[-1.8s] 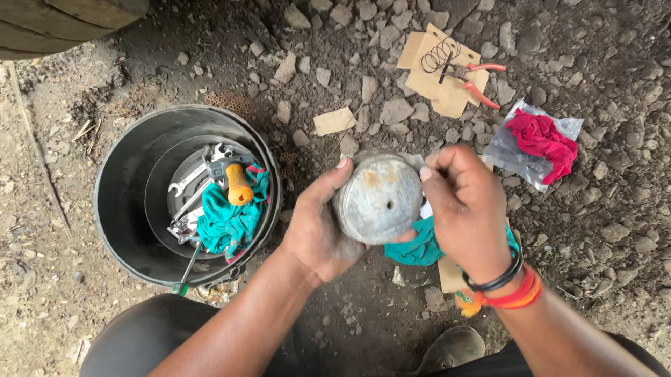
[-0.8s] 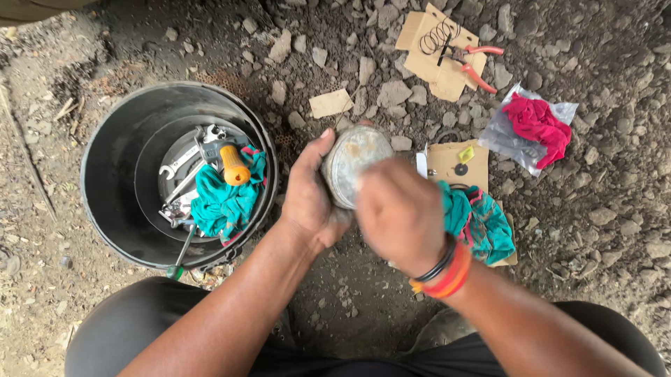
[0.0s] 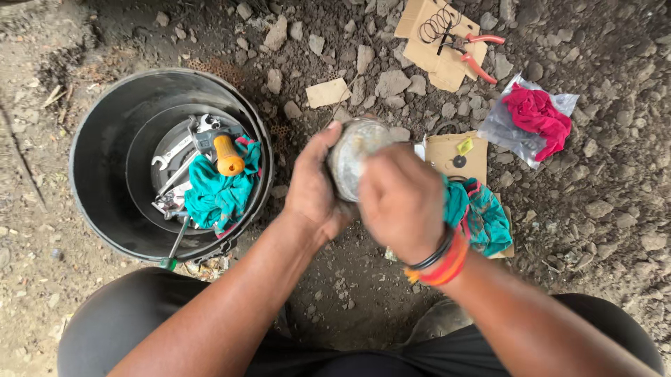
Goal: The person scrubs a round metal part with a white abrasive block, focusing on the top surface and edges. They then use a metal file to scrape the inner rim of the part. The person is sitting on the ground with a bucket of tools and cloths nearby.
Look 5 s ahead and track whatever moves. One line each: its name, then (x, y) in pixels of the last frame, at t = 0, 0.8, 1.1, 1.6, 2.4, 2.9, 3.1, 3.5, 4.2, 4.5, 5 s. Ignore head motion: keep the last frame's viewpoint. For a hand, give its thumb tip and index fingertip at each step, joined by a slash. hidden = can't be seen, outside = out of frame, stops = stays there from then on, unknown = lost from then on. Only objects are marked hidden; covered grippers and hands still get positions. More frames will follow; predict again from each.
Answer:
small white abrasive piece: (364, 157) (368, 148) (376, 143) (383, 139) (388, 139) (380, 145) (384, 147) (393, 133) (373, 147) (382, 140) (382, 138)
left hand: (337, 120)/(376, 123) (338, 122)/(370, 128) (338, 121)/(369, 129) (340, 124)/(373, 128) (347, 119)/(373, 125) (347, 122)/(374, 129) (346, 121)/(377, 124) (332, 111)/(365, 115) (325, 112)/(358, 117) (326, 113)/(361, 117) (321, 112)/(356, 115)
right hand: (375, 160)/(383, 168) (382, 150)/(387, 156) (379, 149)/(384, 155) (388, 143)/(396, 148) (392, 139)/(399, 146) (386, 143)/(392, 149) (390, 146)/(398, 153) (389, 139)/(396, 148) (379, 150)/(384, 155) (388, 138)/(392, 145) (387, 140)/(393, 145)

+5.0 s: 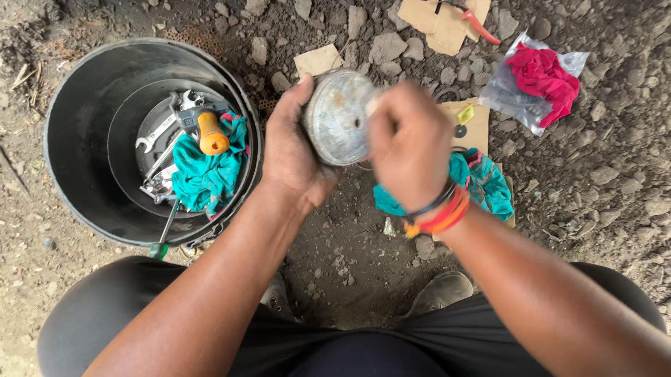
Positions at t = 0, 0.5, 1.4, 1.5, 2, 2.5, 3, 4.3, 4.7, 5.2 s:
small white abrasive piece: (372, 105) (396, 74) (365, 112) (351, 129) (352, 128) (357, 125) (354, 122) (361, 123) (372, 106) (360, 121)
left hand: (304, 79)/(343, 81) (309, 76)/(354, 77) (300, 80)/(343, 79) (298, 81)/(343, 80) (296, 82)/(342, 81) (299, 84)/(343, 82) (290, 73)/(337, 71) (289, 76)/(333, 74) (292, 74)/(335, 72) (300, 78)/(343, 80)
right hand: (379, 107)/(385, 111) (403, 90)/(411, 95) (363, 125)/(371, 129) (360, 130)/(369, 135) (362, 126)/(368, 130) (367, 123)/(379, 134) (367, 119)/(378, 129) (371, 112)/(379, 124) (372, 114)/(375, 122) (364, 125)/(371, 131)

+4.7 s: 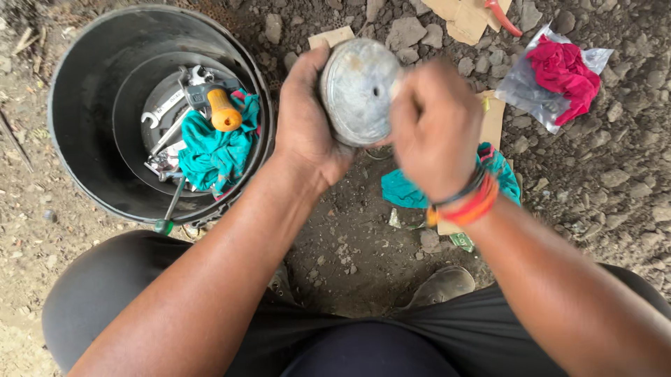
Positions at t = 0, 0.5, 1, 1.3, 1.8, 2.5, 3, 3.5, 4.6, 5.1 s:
round metal piston with center hole: (361, 92) (360, 100) (361, 101) (359, 105) (360, 106) (366, 109) (364, 106) (363, 110) (370, 116) (371, 120)
small white abrasive piece: (397, 85) (383, 100) (387, 96) (378, 107) (379, 104) (397, 77) (392, 79) (386, 88) (398, 83) (390, 97)
left hand: (314, 47)/(359, 48) (322, 52)/(367, 57) (323, 52)/(366, 58) (325, 55)/(367, 63) (327, 57)/(366, 66) (331, 63)/(367, 70) (332, 62)/(371, 70) (336, 65)/(373, 73) (342, 75)/(374, 79) (344, 74)/(374, 82)
right hand: (396, 93)/(400, 102) (388, 105)/(394, 111) (387, 103)/(392, 108) (384, 109)/(393, 113) (385, 103)/(393, 110) (388, 98)/(399, 109) (391, 91)/(399, 98) (391, 93)/(399, 96) (396, 93)/(404, 105) (390, 102)/(398, 109)

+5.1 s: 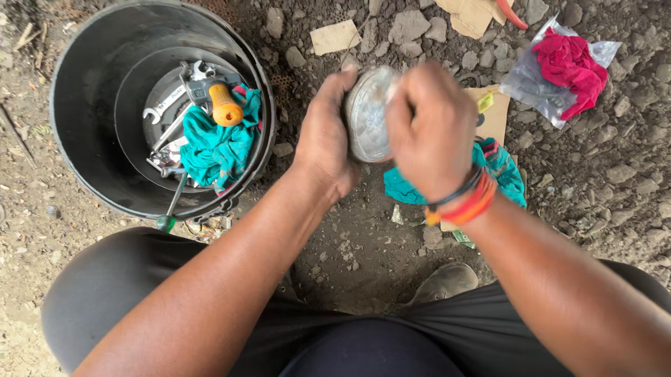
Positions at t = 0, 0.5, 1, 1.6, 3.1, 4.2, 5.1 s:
round metal piston with center hole: (373, 113) (372, 113) (374, 109) (372, 98) (355, 95) (368, 69) (427, 68)
small white abrasive piece: (393, 89) (388, 91) (394, 90) (400, 87) (361, 129) (392, 112) (458, 99)
left hand: (346, 66)/(377, 74) (348, 64)/(379, 73) (348, 60)/(376, 69) (340, 51)/(382, 62) (311, 54)/(351, 53) (304, 19)/(370, 14) (418, 63)/(423, 58)
right hand: (393, 95)/(402, 101) (387, 97)/(399, 104) (393, 94)/(406, 106) (402, 96)/(410, 105) (369, 122)/(379, 129) (401, 120)/(412, 117) (457, 103)/(466, 109)

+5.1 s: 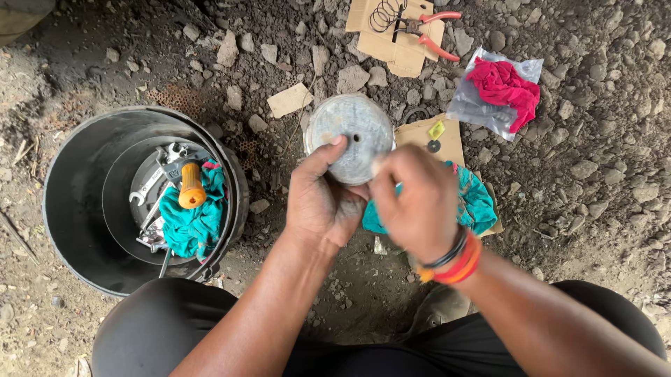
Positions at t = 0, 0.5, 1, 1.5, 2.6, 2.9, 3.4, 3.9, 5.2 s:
round metal piston with center hole: (350, 138) (333, 146) (324, 146) (321, 150) (311, 147) (324, 149) (333, 164) (329, 154) (335, 168)
small white abrasive piece: (376, 164) (342, 182) (333, 180) (336, 177) (348, 156) (359, 137) (370, 138) (368, 153) (354, 140)
left hand: (337, 139)/(349, 127) (288, 126)/(325, 118) (271, 125)/(319, 115) (272, 125)/(317, 115) (261, 128)/(301, 118) (277, 121)/(320, 118) (298, 121)/(337, 127) (302, 120)/(336, 122) (344, 198)/(334, 167)
right hand: (377, 168)/(384, 172) (349, 180)/(357, 184) (341, 177)/(352, 182) (341, 174)/(346, 178) (349, 159)/(359, 166) (364, 151)/(373, 159) (378, 146)/(386, 150) (377, 155)/(383, 157) (366, 147)/(370, 140)

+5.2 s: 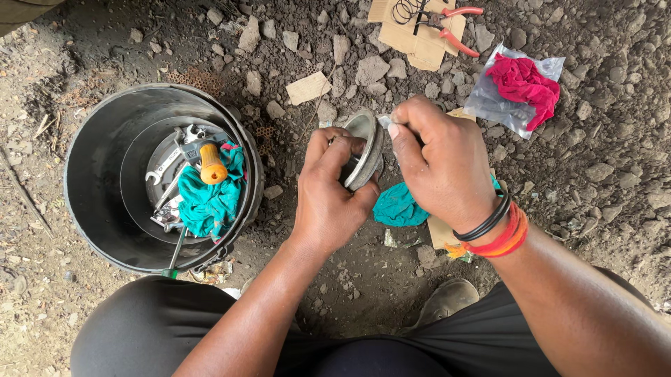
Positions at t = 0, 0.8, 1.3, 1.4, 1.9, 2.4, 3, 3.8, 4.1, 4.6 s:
small white abrasive piece: (384, 120) (384, 123) (372, 140) (379, 133) (376, 128) (367, 142) (376, 129) (375, 137) (378, 128) (378, 131)
left hand: (368, 180)/(360, 148) (364, 177)/(358, 149) (365, 166)/(358, 145) (366, 168)/(358, 142) (370, 168)/(358, 148) (364, 168)/(354, 147) (361, 172)/(349, 145) (364, 169)/(352, 144) (362, 174)/(352, 142) (368, 169)/(353, 141)
right hand: (396, 127)/(400, 121) (388, 129)/(394, 132) (379, 142)/(381, 136) (386, 133)/(391, 130) (381, 132)/(388, 133) (377, 141)/(381, 138) (381, 135)/(389, 135) (379, 140)/(388, 139) stops

